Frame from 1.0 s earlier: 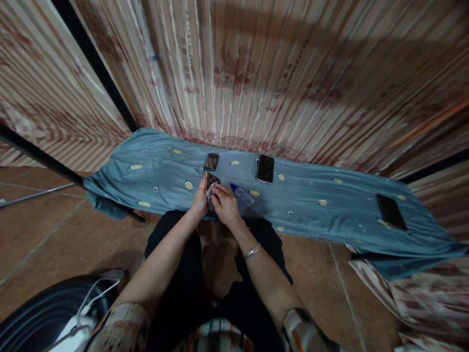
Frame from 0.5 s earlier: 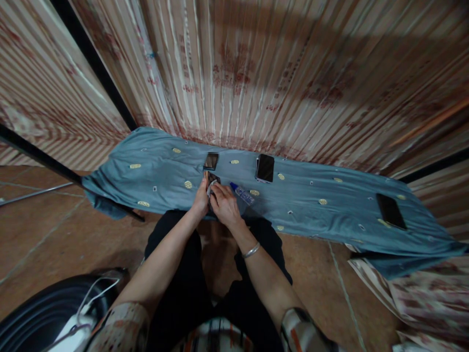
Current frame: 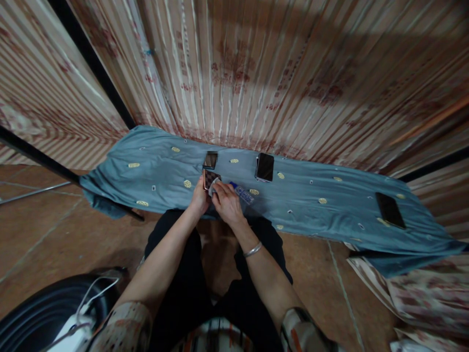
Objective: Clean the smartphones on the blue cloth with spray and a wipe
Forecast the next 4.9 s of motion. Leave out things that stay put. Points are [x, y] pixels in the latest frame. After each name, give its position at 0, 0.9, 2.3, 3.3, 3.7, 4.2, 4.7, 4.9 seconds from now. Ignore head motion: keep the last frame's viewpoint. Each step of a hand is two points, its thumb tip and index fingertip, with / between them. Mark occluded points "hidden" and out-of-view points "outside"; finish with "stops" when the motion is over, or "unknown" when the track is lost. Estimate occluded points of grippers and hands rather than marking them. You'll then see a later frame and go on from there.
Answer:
flip phone with checkered case: [211, 181] [209, 180] [211, 182] [219, 187] [222, 190] [223, 190] [220, 189] [218, 188]
white wipe: [213, 187] [218, 192] [212, 190] [221, 187] [226, 181] [226, 185] stops
left hand: [202, 175]/[210, 175] [198, 177]/[210, 173] [206, 174]/[208, 178] [216, 181]/[219, 177] [222, 184]/[223, 178] [223, 183]/[225, 178] [216, 179]/[220, 177] [211, 179]/[217, 179]
right hand: [213, 193]/[209, 186] [220, 192]/[214, 185] [213, 193]/[208, 187] [221, 183]/[219, 180] [225, 181]/[222, 178] stops

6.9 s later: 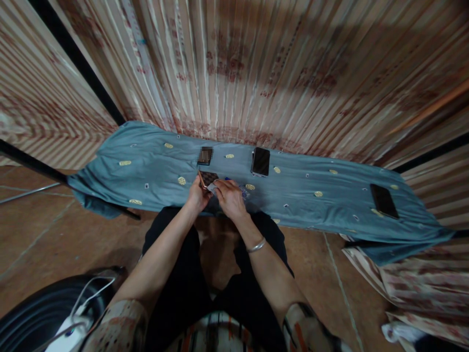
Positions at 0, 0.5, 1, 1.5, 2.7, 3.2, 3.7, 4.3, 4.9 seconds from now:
flip phone with checkered case: [209, 180] [209, 180] [212, 179] [211, 179] [210, 180] [214, 180] [219, 183] stops
white wipe: [212, 187] [210, 187] [208, 184] [209, 183] [212, 181] [214, 184] [223, 183] [227, 181] [231, 178]
left hand: [199, 176]/[207, 174] [200, 176]/[208, 176] [204, 175]/[211, 177] [203, 173]/[208, 174] [202, 174]/[210, 173] [214, 178]/[217, 176] [215, 174]/[217, 179] [206, 177]/[215, 172] [208, 177]/[218, 174]
right hand: [215, 188]/[210, 186] [211, 189]/[206, 184] [207, 191]/[203, 181] [208, 191]/[205, 179] [208, 193]/[207, 180] [216, 183]/[213, 175] [223, 180]/[219, 174] [224, 176]/[224, 174] [233, 171]/[228, 172]

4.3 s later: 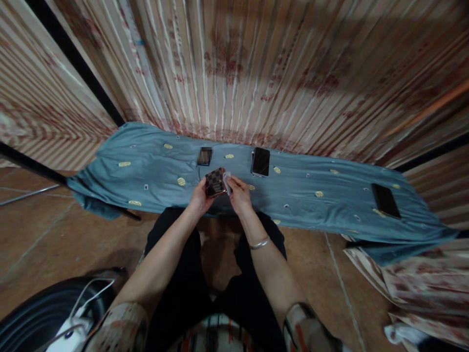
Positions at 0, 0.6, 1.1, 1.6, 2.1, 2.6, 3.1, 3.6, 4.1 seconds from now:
flip phone with checkered case: [215, 183] [219, 184] [217, 185] [214, 185] [211, 184] [208, 184] [211, 190] [224, 192] [223, 195]
white wipe: [226, 182] [230, 179] [225, 183] [215, 190] [210, 190] [209, 190] [219, 185] [240, 175] [233, 173]
left hand: [205, 178]/[215, 173] [207, 177]/[217, 174] [205, 178]/[216, 174] [205, 177]/[217, 172] [202, 176]/[216, 172] [199, 176]/[212, 172] [201, 180]/[215, 178] [214, 186]/[226, 190] [217, 190]/[231, 196]
right hand: [223, 176]/[223, 174] [232, 172]/[227, 173] [226, 179]/[219, 173] [217, 199]/[209, 187] [212, 198]/[205, 186] [212, 198]/[204, 186] [223, 187]/[216, 175] [241, 173]/[236, 167] [233, 175]/[234, 164]

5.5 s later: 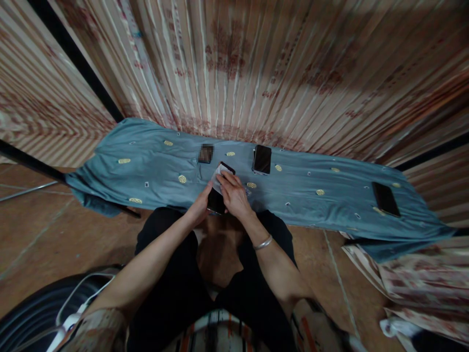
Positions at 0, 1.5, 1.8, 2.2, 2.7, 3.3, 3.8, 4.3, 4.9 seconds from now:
flip phone with checkered case: [220, 189] [218, 185] [219, 187] [219, 189] [220, 190] [215, 183] [216, 185] [211, 180] [215, 183]
left hand: [212, 183]/[221, 181] [207, 178]/[223, 175] [208, 181]/[221, 178] [211, 181]/[222, 181] [214, 182]/[226, 186] [203, 177]/[223, 179] [204, 177]/[220, 171] [198, 173]/[218, 170] [204, 178]/[220, 174]
right hand: [222, 186]/[214, 175] [224, 187]/[216, 174] [221, 188]/[209, 176] [224, 186]/[213, 173] [228, 182]/[220, 165] [229, 186]/[224, 170] [219, 189]/[209, 175] [224, 192]/[213, 178] [216, 191]/[205, 178]

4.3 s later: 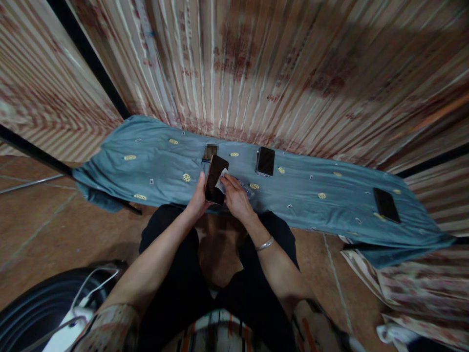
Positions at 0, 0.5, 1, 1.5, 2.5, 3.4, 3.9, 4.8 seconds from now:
flip phone with checkered case: [215, 180] [220, 182] hidden hidden [208, 174] [214, 177] stops
white wipe: [222, 180] [220, 174] [210, 185] [209, 187] [214, 188] [218, 184] [217, 183] [220, 181]
right hand: [228, 191]/[218, 177] [220, 191]/[210, 177] [214, 198]/[200, 187] [210, 199]/[200, 188] [217, 196]/[207, 187] [220, 193]/[212, 182] [221, 193]/[211, 181] [223, 190]/[216, 178]

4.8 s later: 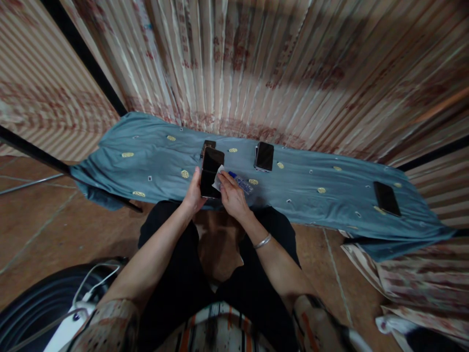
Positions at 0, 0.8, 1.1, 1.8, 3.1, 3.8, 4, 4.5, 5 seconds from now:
flip phone with checkered case: [212, 173] [217, 177] [213, 174] [205, 172] [215, 176] [217, 179] [218, 179] [222, 184] [222, 186]
white wipe: [218, 177] [228, 171] [222, 177] [215, 188] [211, 181] [216, 177] [215, 178] [224, 170] [231, 164]
left hand: [199, 167]/[217, 165] [207, 169]/[223, 171] [203, 169]/[217, 169] [193, 166]/[209, 167] [200, 169]/[220, 170] [204, 172]/[222, 168] [205, 172]/[224, 169] [212, 175]/[228, 171] [214, 174]/[230, 177]
right hand: [222, 186]/[215, 174] [230, 175]/[226, 166] [225, 181]/[219, 172] [217, 194]/[210, 185] [211, 190]/[202, 179] [216, 188]/[207, 175] [216, 188]/[206, 178] [222, 183]/[213, 169] [230, 176]/[223, 162]

